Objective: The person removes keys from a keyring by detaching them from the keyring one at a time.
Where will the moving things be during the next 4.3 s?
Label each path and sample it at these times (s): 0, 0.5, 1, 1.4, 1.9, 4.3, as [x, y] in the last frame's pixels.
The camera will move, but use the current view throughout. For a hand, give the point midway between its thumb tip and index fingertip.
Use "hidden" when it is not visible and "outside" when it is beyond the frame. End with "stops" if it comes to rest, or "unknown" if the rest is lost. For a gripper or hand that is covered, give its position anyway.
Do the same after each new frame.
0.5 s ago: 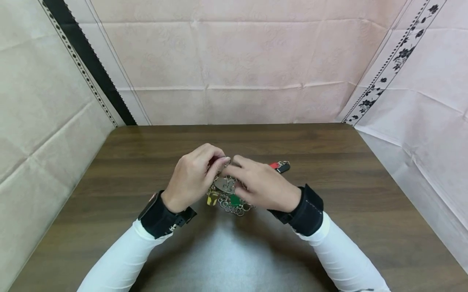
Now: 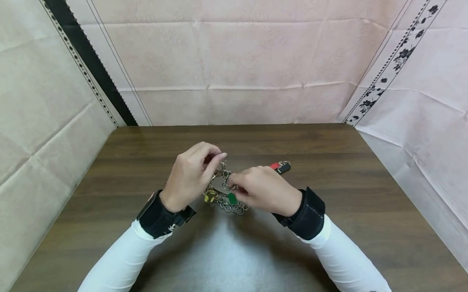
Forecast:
large metal key organizer with many rings: [227, 191] [225, 187] [219, 188] [228, 186] [238, 201] [242, 202]
green key tag: [232, 198] [232, 191] [230, 191] [225, 182] [225, 180] [225, 184]
left hand: [221, 157] [222, 157] [221, 156] [221, 156] [222, 161] [234, 170]
right hand: [233, 190] [233, 178] [230, 176] [230, 174] [236, 170] [236, 167]

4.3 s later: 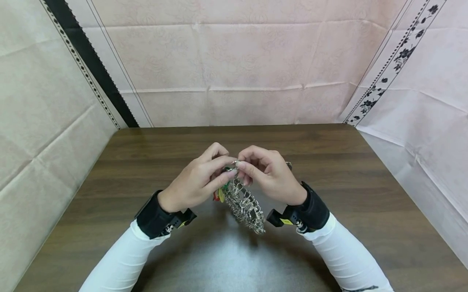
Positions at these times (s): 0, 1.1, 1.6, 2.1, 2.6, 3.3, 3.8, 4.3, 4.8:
green key tag: [226, 185] [217, 173] stops
left hand: [234, 170] [227, 169] [229, 169] [226, 168] stops

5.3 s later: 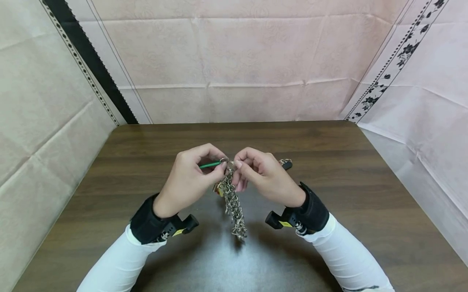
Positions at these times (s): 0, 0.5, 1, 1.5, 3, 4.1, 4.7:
large metal key organizer with many rings: [233, 203] [234, 202] [236, 201] [237, 201] [239, 200] [239, 193] [239, 193]
green key tag: [210, 165] [210, 165] [214, 167] [224, 181] [234, 182] stops

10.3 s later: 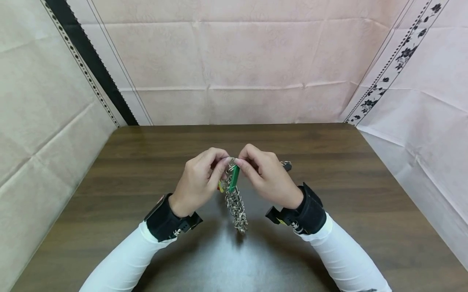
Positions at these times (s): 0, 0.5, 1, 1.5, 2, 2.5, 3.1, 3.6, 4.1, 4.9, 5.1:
large metal key organizer with many rings: [235, 200] [233, 198] [236, 198] [237, 199] [240, 199] [240, 198] [237, 199] [226, 196] [230, 198] [221, 196] [221, 196]
green key tag: [235, 178] [234, 180] [234, 180] [237, 182] [239, 183] [238, 180] [236, 179] [239, 180] [239, 180] [240, 173] [243, 170]

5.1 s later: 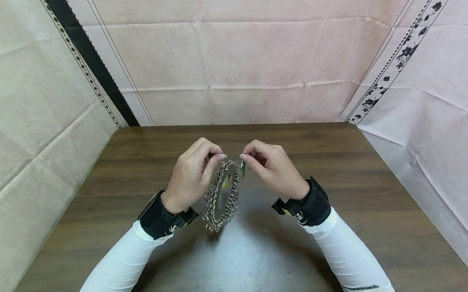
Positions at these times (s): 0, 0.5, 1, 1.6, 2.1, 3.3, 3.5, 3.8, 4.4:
green key tag: [244, 170] [248, 164] [254, 166] [263, 171] [266, 170] [271, 179] hidden hidden hidden
right hand: [241, 158] [246, 154] [251, 158] [262, 163] [268, 164] [256, 165] [240, 164] [232, 167] [229, 169]

